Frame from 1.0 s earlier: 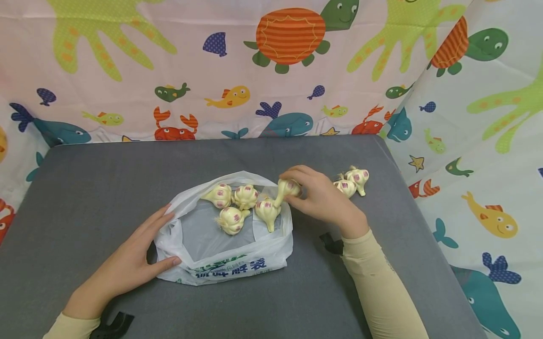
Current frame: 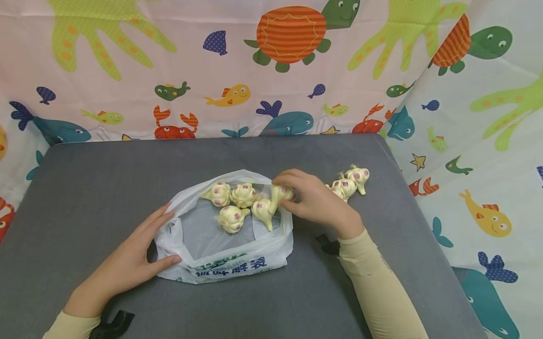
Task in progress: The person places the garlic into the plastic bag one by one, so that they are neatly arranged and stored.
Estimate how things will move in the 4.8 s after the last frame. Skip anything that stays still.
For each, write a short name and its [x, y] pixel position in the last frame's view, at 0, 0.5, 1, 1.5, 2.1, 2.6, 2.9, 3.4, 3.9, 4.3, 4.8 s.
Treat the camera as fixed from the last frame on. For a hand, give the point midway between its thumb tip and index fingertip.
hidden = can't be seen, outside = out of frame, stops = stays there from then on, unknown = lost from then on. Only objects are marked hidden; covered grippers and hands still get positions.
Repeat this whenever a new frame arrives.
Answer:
white garlic bulb with purple marks: [283, 193] [280, 195] [277, 198] [276, 199] [272, 205] [270, 208] stops
right hand: [279, 195] [276, 196] [274, 199] [273, 201] [268, 206] stops

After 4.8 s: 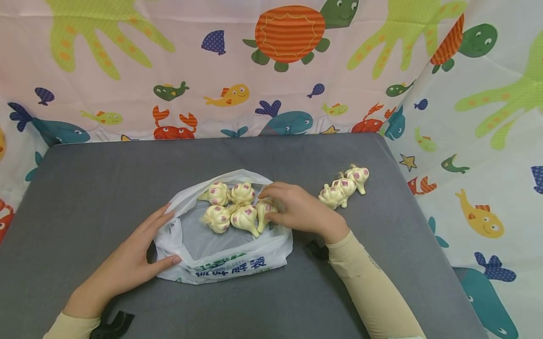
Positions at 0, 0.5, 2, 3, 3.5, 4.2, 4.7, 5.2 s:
right hand: [265, 208] [268, 201] [283, 187] [291, 181] [296, 178] [304, 173] [308, 171] [315, 168]

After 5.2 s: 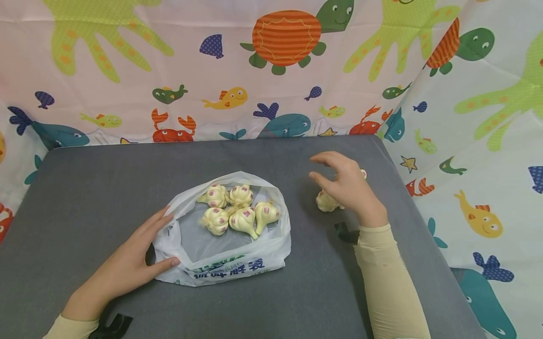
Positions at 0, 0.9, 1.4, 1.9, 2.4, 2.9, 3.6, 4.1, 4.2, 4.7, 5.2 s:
right hand: [313, 169] [327, 162] [335, 161] [341, 159] [345, 160] [346, 161] [348, 163] [349, 165] stops

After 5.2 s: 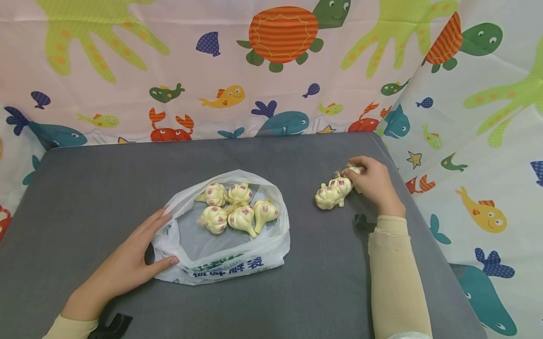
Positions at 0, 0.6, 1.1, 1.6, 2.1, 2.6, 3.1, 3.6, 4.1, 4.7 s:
white garlic bulb with purple marks: [355, 175] [356, 175] [355, 174] [357, 173] [358, 171] [358, 168] [359, 165] [360, 163] [358, 161] [355, 165]
right hand: [347, 166] [348, 166] [349, 166] [350, 165] [351, 163] [353, 161] [354, 159] [354, 157] [352, 154] [349, 157]

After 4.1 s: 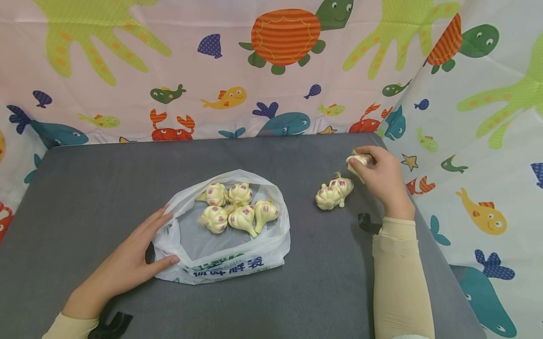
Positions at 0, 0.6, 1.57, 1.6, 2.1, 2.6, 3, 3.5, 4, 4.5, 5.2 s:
white garlic bulb with purple marks: [358, 164] [355, 165] [349, 165] [349, 165] [345, 166] [341, 166] [338, 168] [334, 168] [324, 171] [315, 175] [306, 179]
right hand: [353, 156] [349, 158] [343, 157] [343, 157] [340, 158] [335, 160] [332, 161] [328, 162] [318, 166] [308, 171] [299, 175]

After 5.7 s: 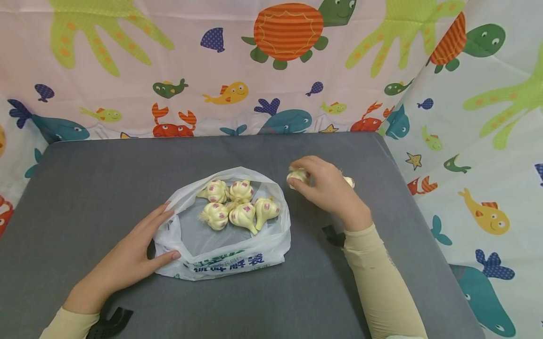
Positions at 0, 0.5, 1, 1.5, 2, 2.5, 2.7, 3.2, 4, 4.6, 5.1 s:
white garlic bulb with purple marks: [266, 210] [266, 210] [266, 210] [264, 212] [263, 213] [258, 218] [258, 218] [255, 222] stops
white garlic bulb with purple marks: [299, 178] [291, 184] [284, 188] [278, 193] [274, 195] [270, 198] [269, 199] [264, 201] [263, 200] stops
right hand: [292, 176] [285, 181] [277, 186] [271, 190] [268, 191] [265, 196] [264, 196] [258, 200] [257, 196] [255, 198] [253, 200]

